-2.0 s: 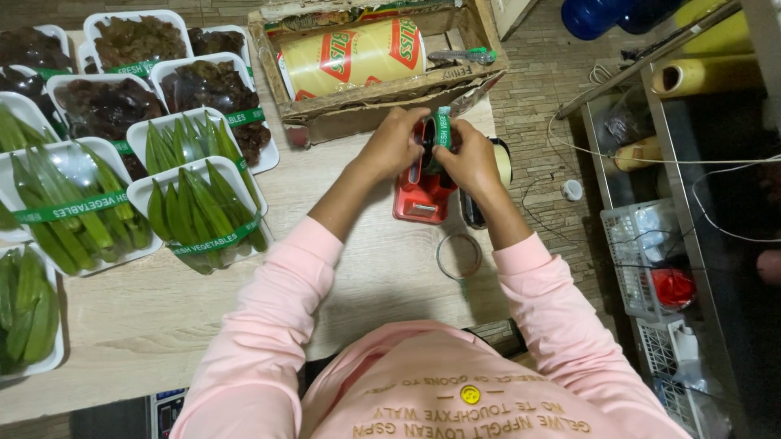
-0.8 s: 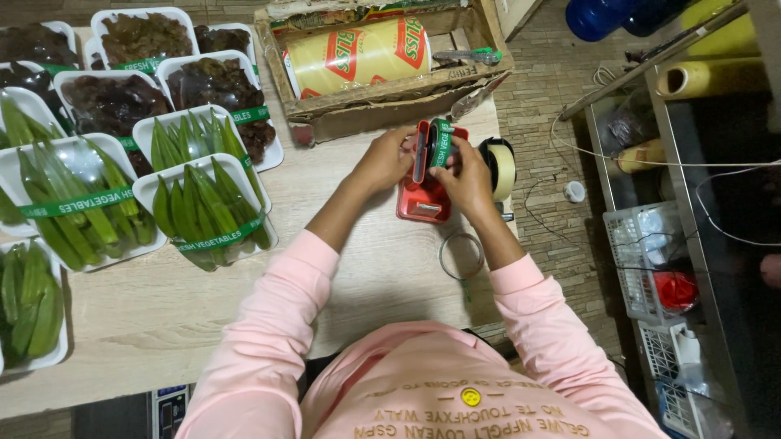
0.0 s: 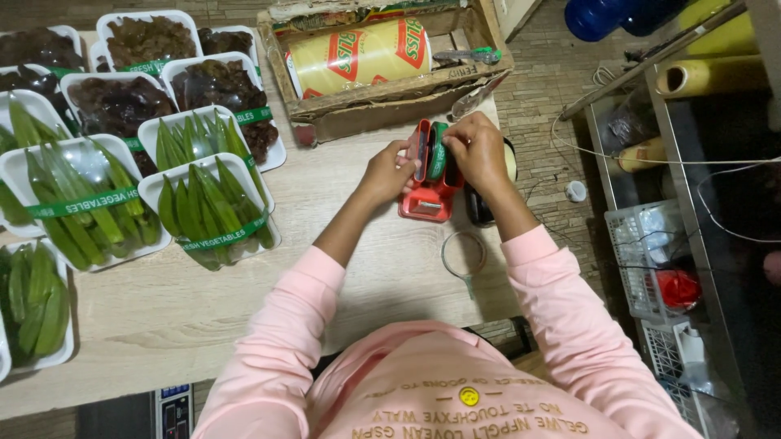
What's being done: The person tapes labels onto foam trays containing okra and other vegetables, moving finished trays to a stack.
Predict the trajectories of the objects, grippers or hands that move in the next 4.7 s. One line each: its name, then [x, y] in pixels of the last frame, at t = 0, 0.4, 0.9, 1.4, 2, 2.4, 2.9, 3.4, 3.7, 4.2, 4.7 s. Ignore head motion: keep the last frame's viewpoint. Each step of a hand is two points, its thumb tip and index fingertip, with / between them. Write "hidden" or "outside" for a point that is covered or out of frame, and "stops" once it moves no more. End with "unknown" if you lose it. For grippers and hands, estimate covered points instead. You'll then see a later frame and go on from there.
green label tape strip: hidden hidden hidden hidden [430, 242] [425, 267] [426, 268] [421, 272] [423, 274] [434, 284] [439, 290]
left hand: [417, 162]/[410, 145] [417, 160]/[411, 150] [416, 162]/[411, 152] [415, 162]/[411, 154] [417, 161]/[412, 159] [416, 163]/[410, 165] [427, 209]/[426, 223] [431, 209]/[428, 216] [429, 213]/[428, 218] [431, 219]/[425, 222] [427, 224]/[428, 222]
right hand: [443, 139]/[442, 134] [447, 151]/[445, 146] [442, 163]/[442, 158] [434, 203]/[434, 200] [429, 286]/[425, 282] [424, 321]/[421, 320] [423, 334]/[420, 331] [416, 339]/[412, 334] [420, 339]/[416, 335] [443, 341]/[437, 337] [456, 341]/[448, 337]

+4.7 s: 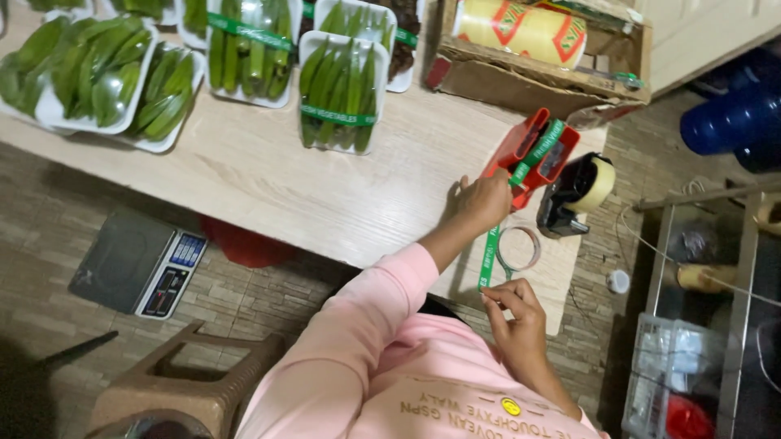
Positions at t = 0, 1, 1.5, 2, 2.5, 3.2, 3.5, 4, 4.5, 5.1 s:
foam tray of okra: [95, 73] [95, 73] [95, 73] [95, 73] [95, 73] [95, 73] [95, 73] [95, 73] [78, 47] [101, 53]
green label tape strip: [491, 250] [223, 128] [68, 82] [64, 30] [107, 41] [106, 38] [105, 37] [115, 39] [116, 37] [118, 44]
left hand: [507, 190]/[506, 191] [149, 82]/[148, 79] outside [7, 36]/[5, 36] [66, 49]/[71, 46] [55, 42]/[67, 47] [46, 33]/[36, 42] [29, 12]/[65, 54] outside/[38, 24] outside/[77, 44]
right hand: [488, 297]/[482, 290] [306, 185]/[307, 181] [170, 105]/[170, 92] [123, 21]/[127, 22] [140, 23]/[146, 26] [148, 30]/[153, 31] [156, 36]/[162, 36] [178, 46]/[181, 46] [198, 52]/[200, 53] [184, 66]/[187, 67]

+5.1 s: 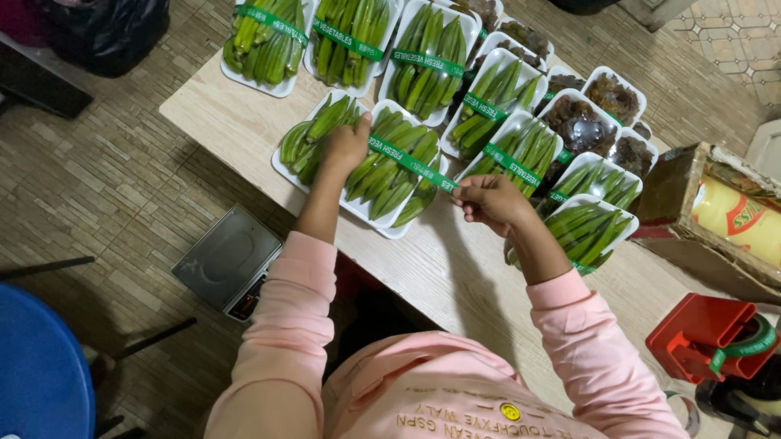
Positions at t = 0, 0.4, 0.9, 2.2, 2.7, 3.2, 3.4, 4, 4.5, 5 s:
foam tray of okra: [390, 165] [395, 164] [418, 172] [549, 276] [536, 313] [522, 244] [506, 229] [502, 203] [509, 207] [509, 204]
green label tape strip: [408, 162] [404, 157] [416, 170] [541, 276] [536, 309] [538, 264] [511, 247] [497, 229] [498, 234] [493, 228]
left hand: [375, 113]/[363, 145] [370, 113]/[360, 141] [389, 118]/[380, 148] [524, 214]/[517, 232] [576, 265]/[537, 287] [456, 211]/[449, 214] [463, 206]/[457, 211] [480, 170]/[479, 168] [477, 175]/[479, 184] [396, 197]/[395, 191]
right hand: [455, 193]/[454, 193] [448, 190]/[449, 193] [452, 195]/[454, 198] [575, 295]/[560, 265] [575, 272]/[546, 266] [581, 265]/[546, 252] [548, 257]/[520, 243] [500, 248]/[480, 248] [497, 249]/[473, 253] [436, 241]/[427, 250]

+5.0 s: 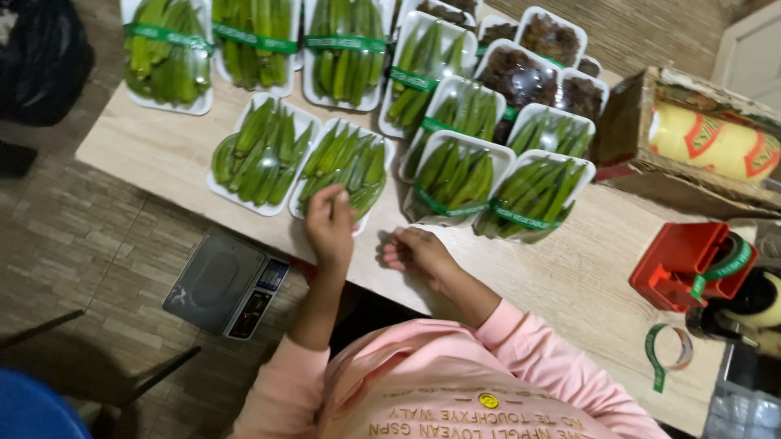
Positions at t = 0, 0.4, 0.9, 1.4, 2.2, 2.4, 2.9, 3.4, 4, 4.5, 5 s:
green label tape roll: [729, 257] [729, 257] [729, 257] [729, 257] [729, 257] [729, 257] [729, 257] [695, 240] [733, 253] [766, 262] [735, 252]
foam tray of okra: [344, 173] [341, 177] [335, 179] [340, 220] [558, 300] [584, 305] [612, 312] stops
green label tape strip: hidden hidden hidden hidden hidden hidden hidden hidden hidden [697, 358] [659, 344]
left hand: [341, 197]/[339, 190] [306, 220]/[300, 216] [309, 211]/[298, 211] [295, 246]/[290, 235] [506, 271]/[502, 263] [542, 272]/[533, 264] [551, 270]/[545, 249] [669, 295]/[676, 281] [670, 294]/[676, 282] [667, 290]/[654, 291] [681, 298]/[666, 295]
right hand: [396, 230]/[390, 240] [370, 188]/[372, 184] [353, 186]/[361, 196] [367, 238]/[364, 234] [582, 328]/[577, 318] [600, 336]/[599, 326] [658, 332]/[654, 328] [661, 267]/[655, 270] [698, 316]/[689, 316] [670, 397]/[664, 411] [649, 390]/[643, 400]

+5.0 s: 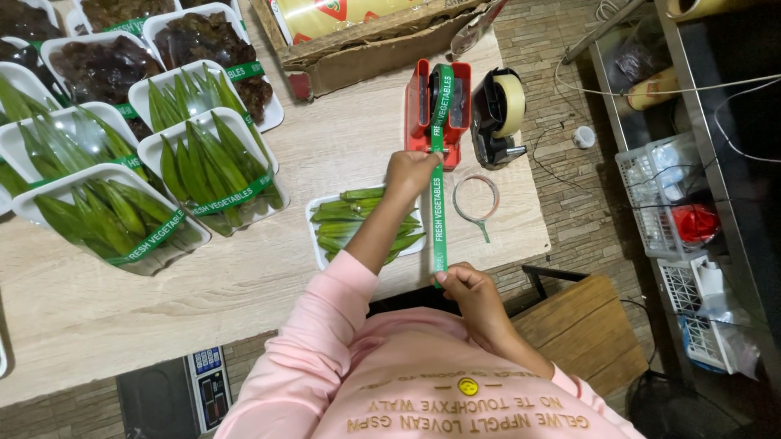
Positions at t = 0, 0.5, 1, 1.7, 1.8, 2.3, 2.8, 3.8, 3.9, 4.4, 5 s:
foam tray of okra: [366, 226] [366, 226] [366, 226] [366, 226] [366, 226] [366, 226] [368, 232] [347, 239] [337, 245] [185, 299] outside
green label tape strip: [438, 219] [432, 223] [380, 227] [377, 231] [378, 232] [377, 231] [378, 238] [341, 248] [329, 258] [182, 339] outside
left hand: [442, 160]/[437, 164] [432, 168]/[433, 174] [370, 179]/[366, 169] [368, 183]/[368, 179] [368, 185]/[365, 181] [357, 170]/[351, 173] [387, 182]/[362, 199] [328, 172]/[330, 209] [316, 178]/[327, 213] [45, 259]/[141, 249] outside
right hand: [438, 274]/[438, 286] [433, 272]/[433, 285] [397, 281]/[396, 291] [385, 282]/[385, 291] [384, 282]/[386, 292] [383, 280]/[385, 290] [385, 284]/[386, 293] [377, 288]/[384, 289] [367, 295]/[369, 289] [257, 298]/[257, 289] [74, 303]/[90, 269]

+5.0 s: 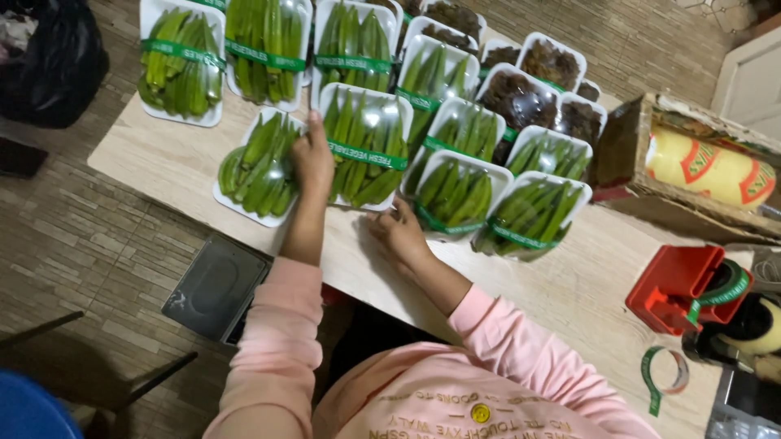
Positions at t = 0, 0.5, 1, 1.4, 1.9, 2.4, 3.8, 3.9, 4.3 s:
red tape dispenser: [681, 290] [681, 290] [681, 290] [681, 290] [681, 290] [681, 290] [696, 279] stops
green label tape roll: [724, 284] [724, 284] [724, 284] [724, 284] [724, 284] [724, 284] [734, 273] [747, 279] outside
foam tray of okra: [262, 167] [262, 167] [273, 160] [280, 154] [321, 242] [539, 308] [602, 314] stops
green label tape strip: [365, 156] [366, 143] [368, 135] stops
left hand: [313, 113]/[329, 138] [324, 116]/[323, 110] [230, 167]/[212, 188] [226, 170]/[233, 170] [236, 233]/[254, 237] [516, 251]/[510, 255] [667, 307]/[676, 297] [668, 309]/[674, 298] [674, 310]/[660, 302]
right hand: [378, 219]/[385, 198] [375, 199]/[390, 190] [359, 226]/[369, 211] [360, 243]/[360, 227] [426, 262]/[414, 257] [599, 332]/[574, 325] [681, 301]/[675, 303] [676, 315]/[663, 320] [662, 410]/[653, 415]

